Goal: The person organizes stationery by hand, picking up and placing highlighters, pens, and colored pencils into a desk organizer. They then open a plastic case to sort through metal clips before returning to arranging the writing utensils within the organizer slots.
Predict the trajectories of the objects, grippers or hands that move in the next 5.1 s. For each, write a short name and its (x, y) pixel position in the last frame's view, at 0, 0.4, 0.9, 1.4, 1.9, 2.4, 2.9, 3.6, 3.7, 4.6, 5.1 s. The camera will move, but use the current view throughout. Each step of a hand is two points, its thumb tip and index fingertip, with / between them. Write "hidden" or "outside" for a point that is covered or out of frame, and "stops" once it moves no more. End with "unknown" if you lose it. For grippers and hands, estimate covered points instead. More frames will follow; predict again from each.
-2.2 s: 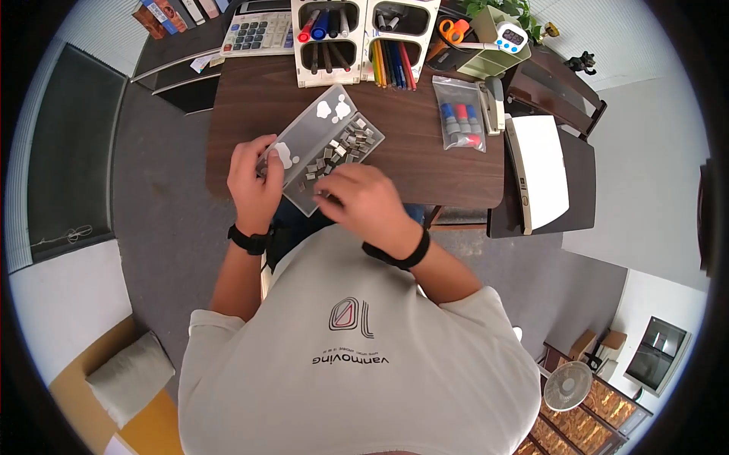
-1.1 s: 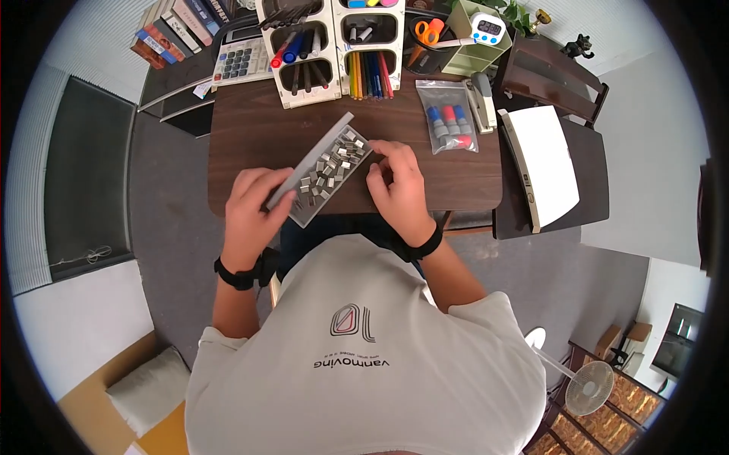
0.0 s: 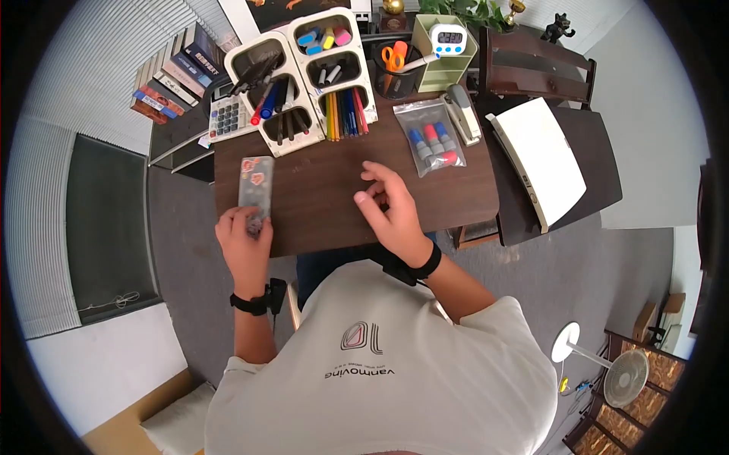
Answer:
clear plastic case with stickers: (255, 196) (241, 180) stops
pink colored pencil: (360, 111) (356, 126) (351, 147) (346, 171) (313, 161) (339, 184) (316, 186) (348, 119) (333, 118) stops
dark green colored pencil: hidden hidden hidden hidden hidden hidden (300, 179) (319, 185) (321, 186) (347, 188) (364, 124)
blue colored pencil: hidden hidden hidden (328, 179) (289, 153) (290, 169) (291, 181) hidden hidden hidden hidden
yellow colored pencil: (334, 117) (334, 117) (329, 119) (328, 202) (303, 182) (303, 191) (303, 198) (312, 197) stops
lime green colored pencil: (328, 118) (326, 140) (323, 172) (321, 208) (312, 205) (305, 202) (298, 200) (307, 200) stops
left hand: (264, 221)/(255, 211) (251, 206)/(242, 196) (276, 227)/(277, 219) (305, 216)/(314, 202) (299, 159)/(306, 153) (337, 183)/(329, 181) (314, 185)/(323, 180) (306, 186)/(326, 170) (302, 187)/(326, 171) (320, 193)/(323, 179) (314, 193)/(327, 172)
right hand: (362, 196)/(367, 165) (371, 98)/(345, 106) (337, 105)/(321, 116) (334, 234)/(328, 236) (338, 232)/(334, 225) (343, 220)/(342, 201) (339, 224)/(342, 206) (356, 144)/(357, 128) (341, 143)/(341, 125) (369, 197)/(372, 187) (367, 143)/(368, 123)

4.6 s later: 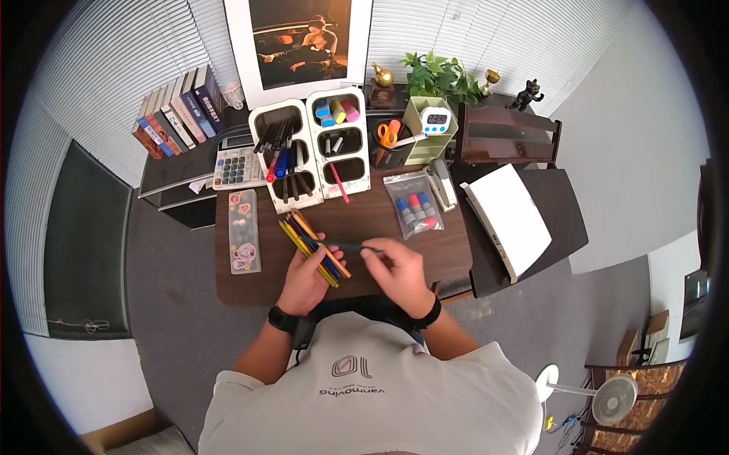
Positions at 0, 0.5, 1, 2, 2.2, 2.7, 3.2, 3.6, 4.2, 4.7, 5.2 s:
dark green colored pencil: (345, 246) (362, 191) (337, 190) (337, 184) stops
light orange colored pencil: (321, 243) (325, 244) (336, 235) (360, 213) (367, 186) (341, 184) stops
brown colored pencil: hidden hidden hidden (317, 238) (318, 239) (318, 240) (317, 238) (354, 228) (344, 186) stops
blue colored pencil: hidden hidden hidden (316, 246) (317, 246) (316, 246) (315, 242) (316, 242) (314, 246) (313, 242) (366, 225)
right hand: (366, 253)/(370, 245) (366, 208)/(368, 191) (339, 206)/(338, 187) (394, 227)/(395, 218) (384, 208)/(387, 195) (350, 214)/(347, 190) (340, 272)/(346, 266) (389, 240)/(392, 229) (353, 209)/(351, 188) (335, 270)/(342, 265) (395, 239)/(399, 229)

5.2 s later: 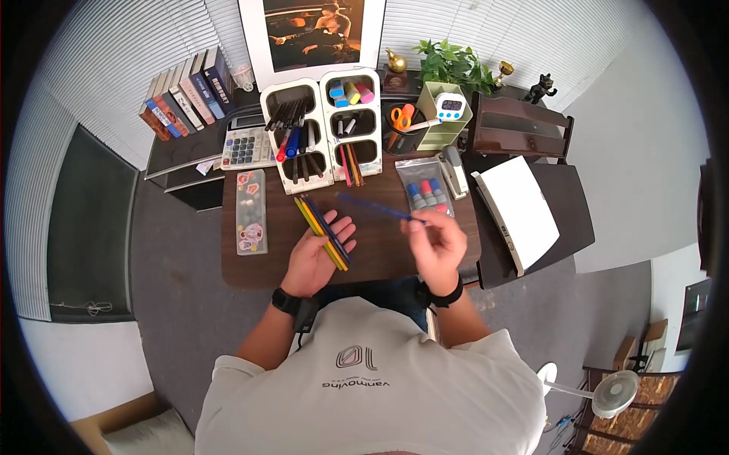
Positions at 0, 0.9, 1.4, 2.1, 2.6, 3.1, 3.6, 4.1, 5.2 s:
blue colored pencil: (378, 208) (361, 163) stops
dark blue colored pencil: (326, 230) (327, 229) (334, 227) (365, 167) stops
dark brown colored pencil: hidden hidden hidden (328, 232) (326, 230) (329, 225) (394, 179) (368, 170) (369, 164)
yellow colored pencil: (322, 233) (323, 232) (323, 230) (327, 233) (325, 231) (324, 230) (330, 231) (330, 233) (369, 206)
right hand: (407, 223)/(412, 213) (372, 200)/(372, 187) (363, 239)/(367, 234) (372, 190)/(371, 167) (358, 242)/(360, 235) (360, 253)/(364, 246) (406, 197)/(411, 185) (377, 193)/(375, 174) (396, 224)/(399, 212)

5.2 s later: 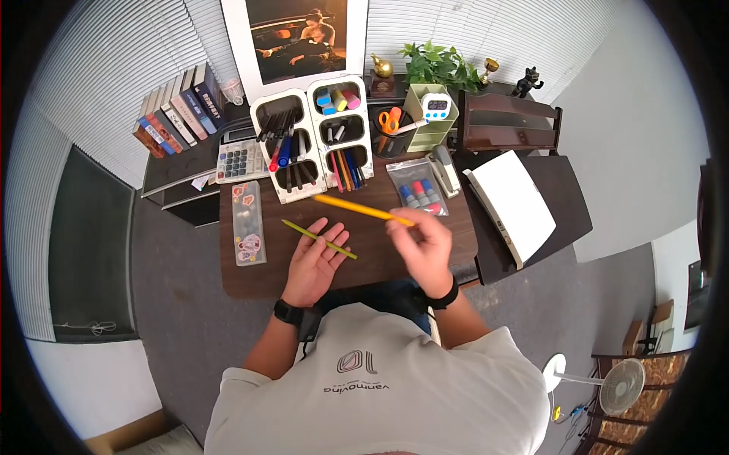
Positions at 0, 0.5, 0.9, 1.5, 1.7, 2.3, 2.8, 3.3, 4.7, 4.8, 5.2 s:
yellow colored pencil: (362, 209) (362, 166) stops
lime green colored pencil: (319, 239) (322, 237) (323, 237) (346, 163) hidden hidden hidden hidden (333, 174) stops
left hand: (319, 237)/(324, 218) (319, 241)/(325, 223) (319, 239)/(325, 232) (315, 234)/(334, 225) (314, 236)/(329, 226) (320, 236)/(334, 226) (324, 241)/(331, 229) (327, 239)/(332, 229) (391, 235)/(385, 240) (390, 227)/(386, 232) (379, 223)/(378, 225)
right hand: (389, 224)/(392, 213) (373, 189)/(369, 173) (352, 255)/(352, 239) (358, 189)/(361, 181) (336, 187)/(339, 178) (408, 268)/(410, 264) (394, 289)/(392, 276) (398, 292)/(398, 281) (363, 170)/(363, 158) (350, 152)/(349, 143) (348, 143)/(345, 137)

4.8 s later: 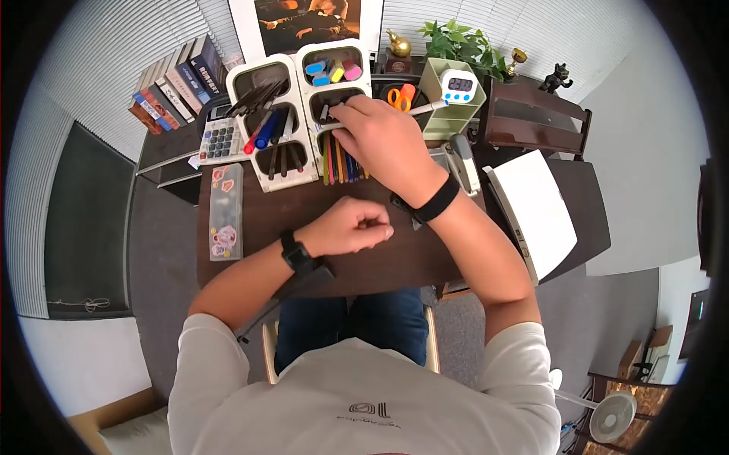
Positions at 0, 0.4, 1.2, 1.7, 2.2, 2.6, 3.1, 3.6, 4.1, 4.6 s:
pair of small white markers with black caps: (326, 111) (328, 111) (332, 111) (411, 226) (392, 233) (384, 260) (339, 122) (331, 111) stops
blue highlighter: (316, 68) (316, 68) (316, 68) (316, 68) (316, 68) (316, 68) (316, 68) (317, 67) (335, 69) (321, 209)
blue highlighter: (320, 81) (320, 81) (320, 81) (320, 81) (320, 81) (320, 81) (320, 81) (318, 79) (316, 78) (308, 217)
yellow highlighter: (336, 73) (336, 73) (336, 73) (336, 73) (336, 73) (336, 73) (336, 73) (339, 74) (369, 85) (323, 194)
left hand: (390, 232)/(384, 237) (375, 226)/(375, 228) (372, 213)/(378, 218) (380, 236)/(392, 201) (376, 250)/(380, 236) (360, 262)/(365, 254) (361, 234)/(369, 218) (360, 232)/(369, 221) (353, 224)/(365, 219) (343, 220)/(339, 209)
right hand: (342, 134)/(342, 122) (343, 123)/(339, 116) (344, 127)/(336, 117) (434, 230)/(437, 219) (405, 242)/(417, 212) (376, 262)/(377, 246) (336, 139)/(326, 116) (329, 87)/(297, 66) (356, 106)/(328, 82) (352, 260)/(349, 237)

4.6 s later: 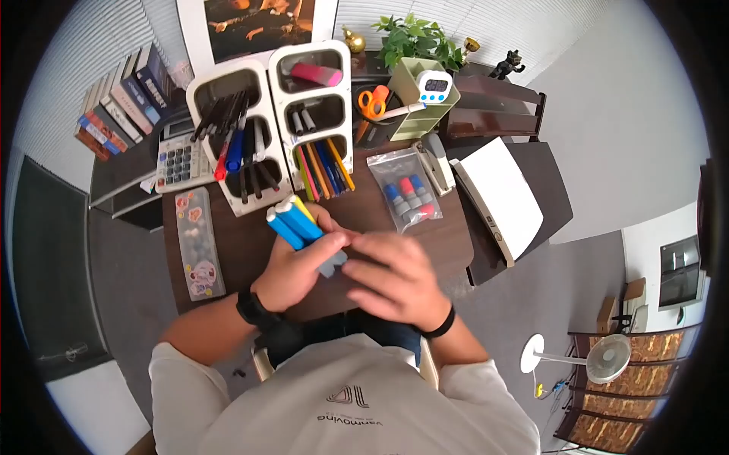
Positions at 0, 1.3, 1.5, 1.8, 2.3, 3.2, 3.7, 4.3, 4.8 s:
pink highlighter: (317, 75) (339, 226) (340, 223) (346, 227) (359, 226) (360, 232) (352, 235) (380, 231) (293, 73)
blue highlighter: (308, 230) (323, 241) (320, 238) (321, 235) (350, 231) (357, 243) (343, 242) (371, 244) (299, 85)
blue highlighter: (296, 241) (307, 247) (304, 245) (306, 243) (319, 237) (306, 231) (302, 245) stops
yellow highlighter: (305, 213) (316, 222) (318, 224) (324, 225) (323, 215) (312, 216) (313, 236) (320, 243) (317, 245)
left hand: (339, 241)/(331, 230) (353, 252)/(357, 217) (347, 246)/(354, 204) (336, 247)/(361, 204) (349, 231)/(371, 205) (338, 228)/(345, 205) (332, 236)/(336, 216) (319, 232)/(336, 221) (318, 225)/(332, 235)
right hand: (357, 282)/(354, 260) (351, 264)/(363, 241) (354, 266)/(363, 246) (372, 261)/(369, 242) (357, 272)/(369, 236) (368, 267)/(382, 240) (364, 279)/(373, 249) (390, 281)/(412, 251) (305, 102)/(300, 65)

